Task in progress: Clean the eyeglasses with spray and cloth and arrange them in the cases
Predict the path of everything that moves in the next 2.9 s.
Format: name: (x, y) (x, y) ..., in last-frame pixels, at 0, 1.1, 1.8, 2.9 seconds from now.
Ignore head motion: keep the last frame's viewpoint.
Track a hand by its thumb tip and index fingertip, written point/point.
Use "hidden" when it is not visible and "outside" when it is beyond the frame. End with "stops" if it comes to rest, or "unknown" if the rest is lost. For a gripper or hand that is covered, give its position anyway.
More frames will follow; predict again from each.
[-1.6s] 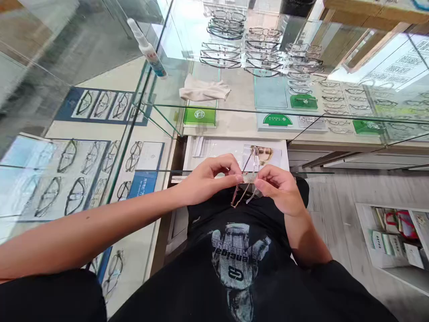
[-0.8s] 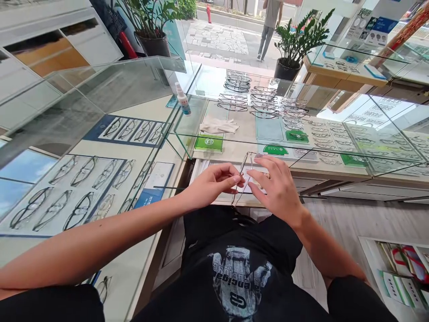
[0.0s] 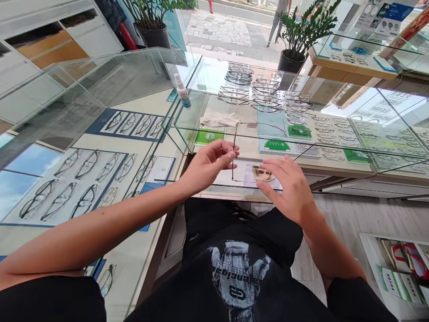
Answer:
thin metal-framed eyeglasses: (235, 152) (262, 109) (255, 120) (238, 131)
small spray bottle: (183, 92) (187, 97) (211, 116) (221, 125)
left hand: (242, 154)/(231, 158) (199, 95)/(192, 92) (200, 78)/(214, 120) (229, 112)/(229, 129)
right hand: (257, 182)/(257, 170) (261, 113)/(258, 109) (257, 114)/(249, 118) (239, 127)/(230, 139)

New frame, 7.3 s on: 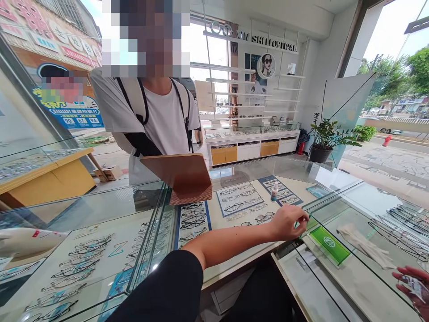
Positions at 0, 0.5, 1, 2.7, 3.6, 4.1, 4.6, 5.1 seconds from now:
thin metal-framed eyeglasses: hidden outside (420, 285) (422, 282) (411, 281) (408, 278) (404, 275) (408, 274)
beige cleaning cloth: (364, 244) (364, 244) (364, 244) hidden (353, 260) (370, 275) (367, 270) (375, 274)
left hand: (305, 224)/(307, 223) (306, 232)/(305, 233) (316, 238)/(315, 240) unknown

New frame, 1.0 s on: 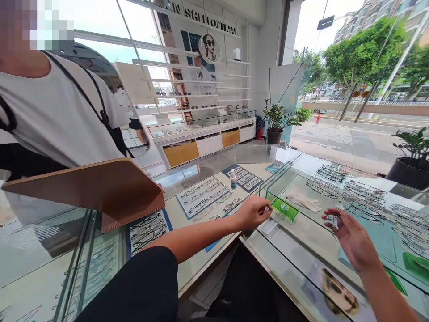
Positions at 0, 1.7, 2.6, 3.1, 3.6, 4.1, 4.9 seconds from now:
thin metal-framed eyeglasses: (334, 221) (333, 218) (329, 220) (327, 219) (325, 218) (327, 216) (328, 215)
beige cleaning cloth: (303, 201) hidden (297, 219) (308, 226) (305, 224) (310, 224) (313, 227)
right hand: (341, 214)/(330, 212) (339, 214)/(325, 214) (334, 216)/(321, 215) (331, 217)/(318, 216) (331, 217)/(318, 216) (330, 215)/(317, 214) (331, 212)/(316, 205)

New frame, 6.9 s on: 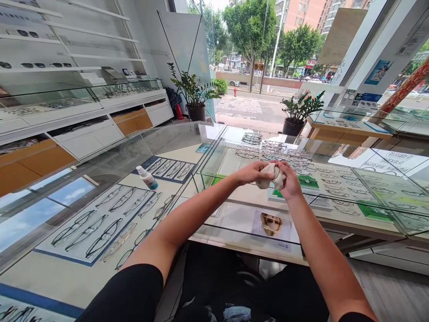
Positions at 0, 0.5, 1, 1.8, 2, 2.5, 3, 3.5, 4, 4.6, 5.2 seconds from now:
thin metal-framed eyeglasses: (276, 174) (265, 164) (268, 170) (268, 167) (270, 169) (266, 171) (259, 166) (262, 169) stops
beige cleaning cloth: (269, 176) (261, 172) (264, 176) (265, 172) (266, 173) (263, 175) (254, 165) (254, 166) (254, 166) (255, 168) (252, 170)
left hand: (277, 178)/(272, 177) (264, 161)/(263, 170) (268, 168)/(267, 173) (266, 162)/(261, 174) (270, 172)/(267, 174) (265, 160)/(264, 171) (251, 150)/(256, 161) (251, 151)/(255, 163) (252, 152)/(255, 163) (254, 154)/(257, 164) (261, 159)/(259, 162)
right hand: (277, 163)/(278, 167) (266, 159)/(266, 159) (270, 161)/(270, 163) (269, 161)/(268, 163) (271, 159)/(270, 164) (268, 161)/(267, 162) (262, 166)/(262, 169) (264, 166)/(264, 168) (262, 165)/(262, 169) (261, 165)/(261, 169) (256, 170)/(254, 167)

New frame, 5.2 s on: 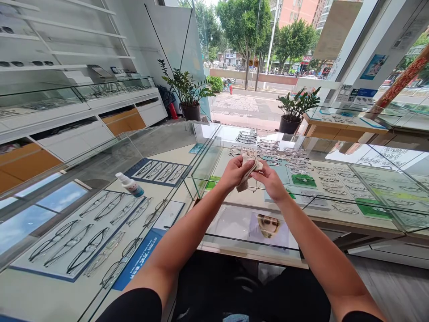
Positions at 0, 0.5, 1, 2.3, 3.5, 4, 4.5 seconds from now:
thin metal-framed eyeglasses: (255, 174) (255, 171) (255, 171) (255, 170) (267, 156) (264, 154) (277, 117)
beige cleaning cloth: (246, 173) (250, 172) (250, 169) (249, 170) (217, 150) (215, 166) hidden
left hand: (255, 161)/(254, 163) (256, 165)/(255, 163) (255, 164)/(253, 161) (251, 159)/(250, 163) (219, 149)/(218, 146) (259, 165)/(259, 144) (269, 133)/(262, 107)
right hand: (250, 173)/(248, 170) (255, 170)/(255, 171) (255, 170)/(255, 171) (254, 169)/(254, 171) (272, 157)/(272, 162) (269, 159)/(270, 166) (288, 128)/(290, 119)

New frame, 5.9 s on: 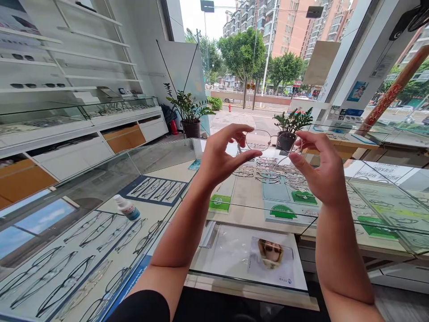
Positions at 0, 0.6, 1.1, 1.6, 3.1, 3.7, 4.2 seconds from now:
left hand: (265, 153)/(255, 132) (267, 155)/(254, 132) (264, 153)/(255, 132) (262, 154)/(255, 132) (260, 154)/(255, 132) (264, 152)/(252, 129) (256, 150)/(252, 128)

